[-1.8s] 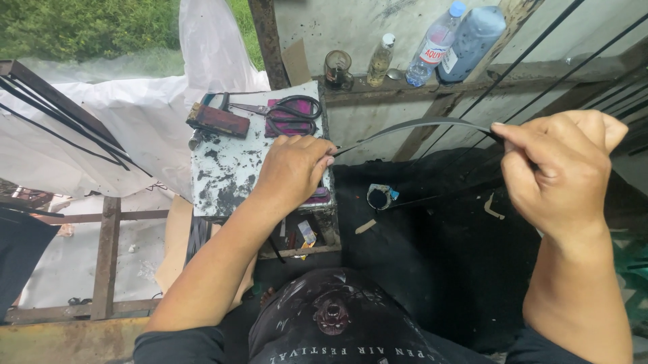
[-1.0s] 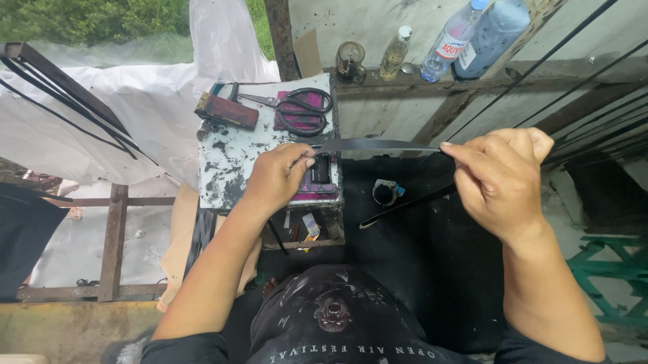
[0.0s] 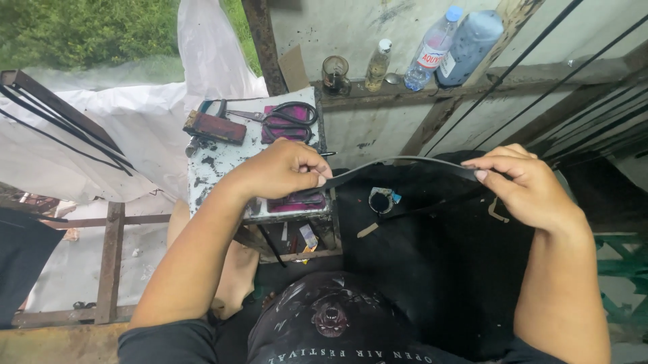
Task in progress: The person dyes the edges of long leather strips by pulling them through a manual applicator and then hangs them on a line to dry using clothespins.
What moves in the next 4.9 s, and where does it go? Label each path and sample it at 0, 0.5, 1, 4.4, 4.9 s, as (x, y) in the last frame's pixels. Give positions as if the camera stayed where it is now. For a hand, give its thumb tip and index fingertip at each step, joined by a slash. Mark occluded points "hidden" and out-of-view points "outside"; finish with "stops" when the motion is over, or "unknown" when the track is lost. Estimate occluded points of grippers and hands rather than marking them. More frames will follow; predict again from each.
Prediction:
long black leather strip: (430, 162) (457, 186) (487, 196) outside outside
left hand: (323, 179)/(331, 180) (377, 168)/(385, 164) (427, 183)/(430, 180) unknown
right hand: (479, 173)/(465, 165) (492, 193)/(472, 192) (505, 194)/(486, 192) outside outside

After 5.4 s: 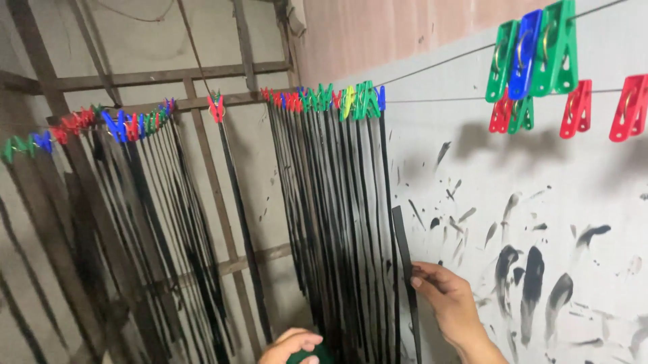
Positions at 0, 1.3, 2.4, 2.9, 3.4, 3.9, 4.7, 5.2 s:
long black leather strip: (414, 308) (472, 256) (461, 233) (457, 231) (455, 236) (447, 241) (414, 230) (404, 214)
red plastic clothespin: (497, 113) (497, 113) (455, 96) (456, 102) (455, 103) (454, 104) (400, 101) (395, 99)
left hand: (318, 350)/(324, 339) (484, 129)/(498, 85) (442, 83)/(469, 76) (447, 85)/(469, 82) (443, 88)/(470, 82) (449, 95)/(467, 82) (396, 91)/(397, 103) (389, 91)/(394, 85)
right hand: (415, 281)/(412, 267) (479, 246)/(485, 233) (465, 209)/(464, 197) (461, 204)/(459, 192) (460, 201)/(459, 189) (450, 199)/(448, 188) (425, 191)/(413, 183) (417, 201)/(405, 199)

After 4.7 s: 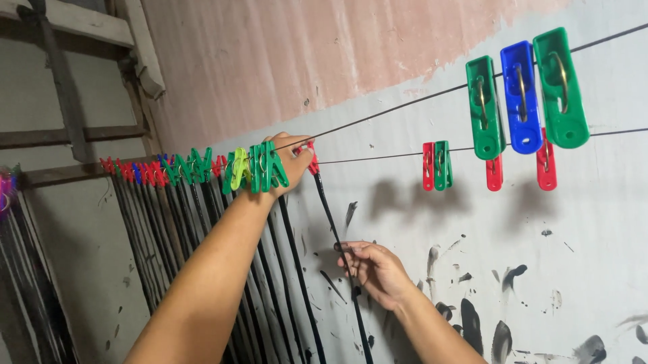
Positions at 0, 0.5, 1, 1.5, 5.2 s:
long black leather strip: (356, 303) (337, 286) (334, 290) (334, 294) hidden
red plastic clothespin: (312, 159) (298, 159) (298, 160) (297, 165) hidden
left hand: (307, 149)/(310, 161) (291, 151)/(295, 144) (298, 149)/(298, 139) (297, 145)/(300, 151) unknown
right hand: (357, 254)/(341, 247) (348, 267)/(333, 267) (348, 278)/(332, 276) (344, 281)/(330, 282) outside

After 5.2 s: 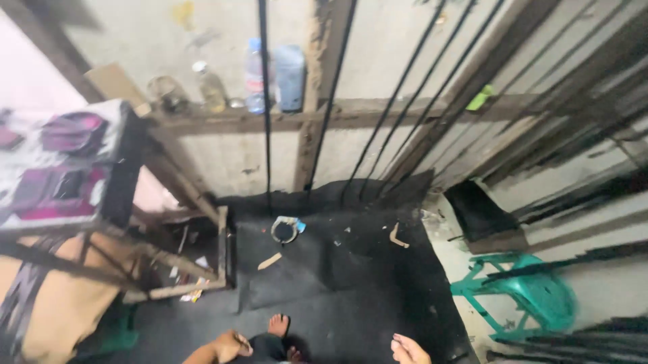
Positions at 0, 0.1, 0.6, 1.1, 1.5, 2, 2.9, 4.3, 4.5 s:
long black leather strip: hidden hidden hidden hidden hidden (28, 299) outside outside outside
left hand: (249, 355)/(247, 353) (240, 359)/(236, 358) outside outside (48, 320)/(37, 320) (40, 328)/(34, 324) outside outside outside
right hand: (393, 343)/(393, 335) (373, 342)/(373, 335) (331, 342)/(326, 332) (271, 337)/(277, 338) (236, 351)/(242, 351) (225, 358)/(225, 363) (10, 331)/(18, 343) unknown

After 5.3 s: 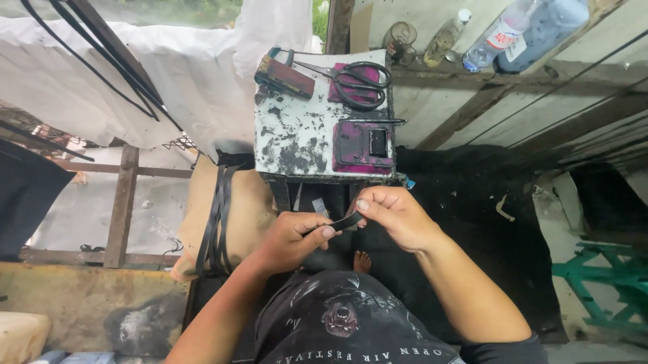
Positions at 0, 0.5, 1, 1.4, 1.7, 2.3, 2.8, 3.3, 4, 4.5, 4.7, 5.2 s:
long black leather strip: (344, 222) (329, 201) (315, 141) (337, 128) (340, 124) (301, 118) (275, 128) (300, 137) (337, 139) (367, 140) (376, 140) (387, 142)
left hand: (332, 224)/(331, 240) (300, 211)/(305, 206) (297, 141)/(299, 133) (325, 115)/(328, 110) (329, 103)/(334, 106) (264, 93)/(281, 104) (230, 118)/(235, 123) (255, 132)/(259, 134) (298, 135)/(301, 137) (328, 134)/(329, 137) (341, 134)/(340, 137) (363, 134)/(362, 138)
right hand: (356, 200)/(355, 216) (408, 182)/(403, 187) (403, 144)/(397, 136) (383, 136)/(381, 129) (381, 138)/(379, 132) (377, 138)/(374, 131) (373, 139)/(368, 137) (389, 141)/(385, 141) (427, 144)/(423, 145) (454, 146)/(450, 147) (464, 147)/(460, 150) (485, 150)/(481, 151)

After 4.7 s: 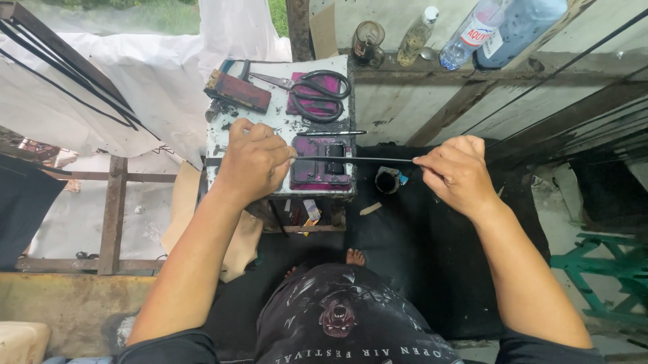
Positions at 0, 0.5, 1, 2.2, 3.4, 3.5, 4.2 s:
long black leather strip: (329, 159) (342, 159) (351, 157) (297, 155) (345, 154) (348, 153) (364, 160)
left hand: (290, 154)/(291, 157) (314, 153)/(314, 157) (325, 156)/(327, 154) (252, 162)/(256, 156) (312, 154)/(314, 153) (316, 153)/(319, 154) (343, 156)/(347, 154)
right hand: (423, 163)/(419, 165) (447, 164)/(443, 165) (458, 166)/(454, 163) (361, 155)/(348, 153) (415, 155)/(402, 153) (419, 155)/(407, 153) (405, 156)/(393, 154)

